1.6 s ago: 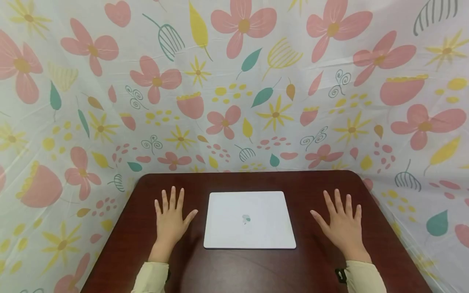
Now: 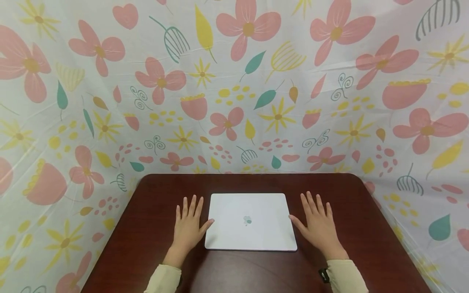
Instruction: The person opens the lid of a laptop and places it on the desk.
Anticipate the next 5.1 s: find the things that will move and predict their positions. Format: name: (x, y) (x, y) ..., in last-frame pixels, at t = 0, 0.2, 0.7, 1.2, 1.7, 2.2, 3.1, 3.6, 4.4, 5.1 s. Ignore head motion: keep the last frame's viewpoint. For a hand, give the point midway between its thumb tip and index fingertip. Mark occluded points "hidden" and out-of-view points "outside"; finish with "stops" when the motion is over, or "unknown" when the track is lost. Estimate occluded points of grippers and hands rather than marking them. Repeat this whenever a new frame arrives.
left hand: (215, 209) (218, 211) (222, 218) (224, 225) (223, 229) (222, 230) (221, 235) (219, 234) (221, 235) (222, 237)
right hand: (304, 207) (299, 209) (285, 219) (277, 233) (281, 239) (291, 242) (294, 239) (299, 238) (301, 230) (301, 213)

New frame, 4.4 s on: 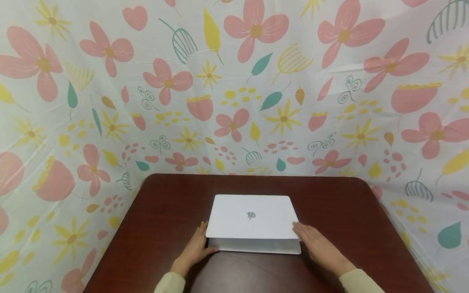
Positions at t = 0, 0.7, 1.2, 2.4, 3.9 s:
silver laptop: (254, 222) (254, 221) (254, 219) (254, 210) (254, 203)
right hand: (306, 233) (306, 216) (304, 198) (300, 165) (296, 172)

